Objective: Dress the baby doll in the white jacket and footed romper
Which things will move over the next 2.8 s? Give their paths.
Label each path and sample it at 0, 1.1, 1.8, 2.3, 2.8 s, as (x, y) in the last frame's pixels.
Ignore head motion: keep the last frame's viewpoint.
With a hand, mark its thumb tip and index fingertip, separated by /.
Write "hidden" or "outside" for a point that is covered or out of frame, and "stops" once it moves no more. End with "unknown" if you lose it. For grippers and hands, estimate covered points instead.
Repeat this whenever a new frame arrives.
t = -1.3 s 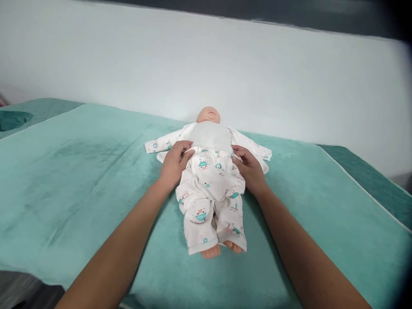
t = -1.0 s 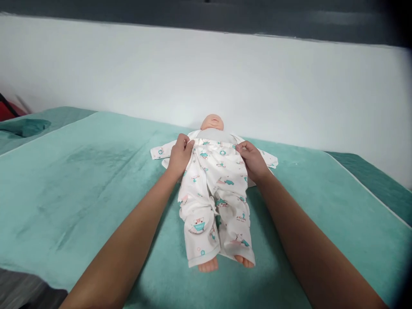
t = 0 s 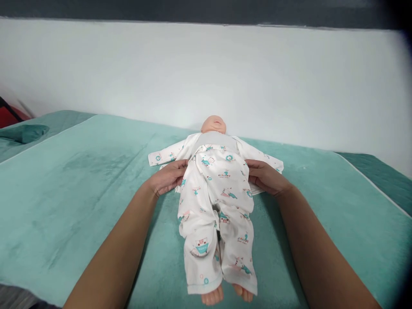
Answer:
white printed romper pants: (217, 206) (220, 201) (206, 202) stops
left hand: (194, 174)/(198, 166) (199, 157)/(200, 159) (187, 149)/(188, 148) (192, 138)/(192, 140) (195, 138)/(191, 143)
right hand: (240, 170)/(235, 166) (233, 162)/(232, 158) (227, 154)/(231, 154) (230, 141)/(236, 147) (223, 138)/(226, 143)

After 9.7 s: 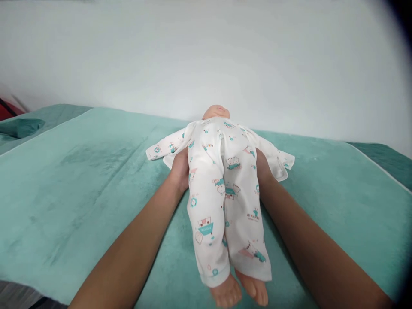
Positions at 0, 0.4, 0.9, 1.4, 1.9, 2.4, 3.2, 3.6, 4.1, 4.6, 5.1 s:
baby doll: (219, 142) (219, 153) (224, 173) (224, 173) (224, 173) (223, 161) (221, 159) (214, 162) stops
white printed romper pants: (224, 189) (222, 199) (230, 231) outside (238, 278) (230, 209) (227, 209) (224, 218) (215, 222) stops
white printed baby jacket: (265, 152) (265, 152) (265, 152) (265, 152) (265, 152) (265, 152) (265, 152) (265, 152) (258, 166) (244, 159) (196, 149)
left hand: (200, 145)/(208, 140) (187, 152)/(202, 147) outside/(215, 266) outside outside (211, 189)/(211, 172) (209, 189)/(209, 177) (184, 196)/(191, 198) (172, 166)/(168, 161) (166, 163)/(164, 163) (166, 144)/(172, 163)
right hand: (243, 146)/(236, 143) (252, 167)/(246, 155) (257, 307)/(256, 265) outside outside (239, 198)/(231, 185) (240, 208)/(235, 193) (253, 207)/(244, 207) (274, 181)/(280, 181) (245, 205)/(235, 197) (252, 207)/(255, 215)

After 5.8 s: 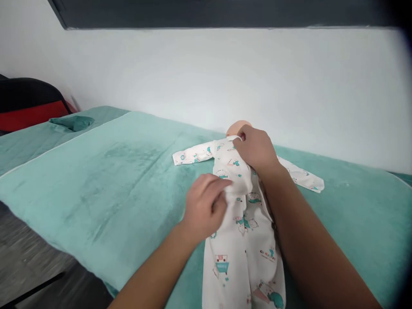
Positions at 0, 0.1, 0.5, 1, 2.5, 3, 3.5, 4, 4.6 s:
white printed baby jacket: (232, 167) (233, 168) (235, 171) (237, 157) (239, 169) stops
left hand: (221, 195)/(233, 188) (211, 200)/(222, 189) (207, 199)/(212, 200) (232, 148)/(233, 146) (240, 129)/(240, 134) (241, 132)/(244, 134) (241, 133)/(244, 131) (240, 134)/(245, 131) (242, 134)/(247, 133)
right hand: (241, 141)/(238, 140) (252, 138)/(248, 135) (234, 146)/(222, 143) (251, 139)/(257, 146) (247, 128)/(249, 136) (245, 132)/(243, 137) (245, 132)/(243, 136) (246, 134)/(243, 137) (242, 139)/(244, 134)

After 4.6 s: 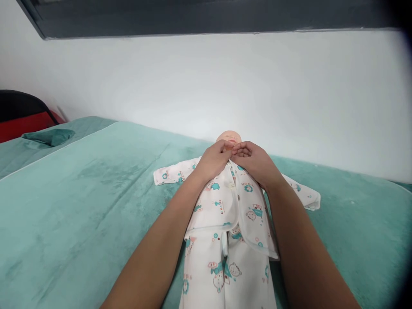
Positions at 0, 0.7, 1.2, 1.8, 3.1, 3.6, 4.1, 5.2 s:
white printed baby jacket: (229, 198) (230, 198) (230, 198) (230, 195) (227, 196) (229, 199) (229, 201) (231, 207)
left hand: (231, 151)/(237, 149) (227, 151)/(234, 144) (232, 155)/(236, 147) (231, 154)/(235, 149) (227, 168)/(230, 171) (231, 170)/(230, 173) (234, 171)/(232, 171) (232, 178)/(232, 171)
right hand: (231, 157)/(233, 151) (233, 156)/(234, 149) (232, 157)/(234, 149) (236, 155)/(236, 148) (235, 178)/(236, 179) (242, 171)/(241, 173) (238, 175)/(237, 173) (230, 189)/(234, 177)

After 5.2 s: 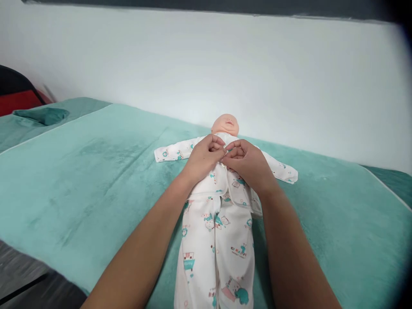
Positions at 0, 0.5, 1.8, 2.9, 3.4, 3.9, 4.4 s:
left hand: (224, 150)/(224, 145) (220, 154)/(223, 147) (222, 152)/(225, 148) (229, 161)/(223, 164) (230, 165)/(224, 163) (231, 163)/(224, 162) (226, 162)/(223, 158)
right hand: (222, 159)/(225, 151) (226, 158)/(227, 148) (231, 151)/(230, 147) (228, 158)/(231, 168) (228, 158)/(233, 172) (224, 172)/(226, 163) (225, 171)/(228, 160)

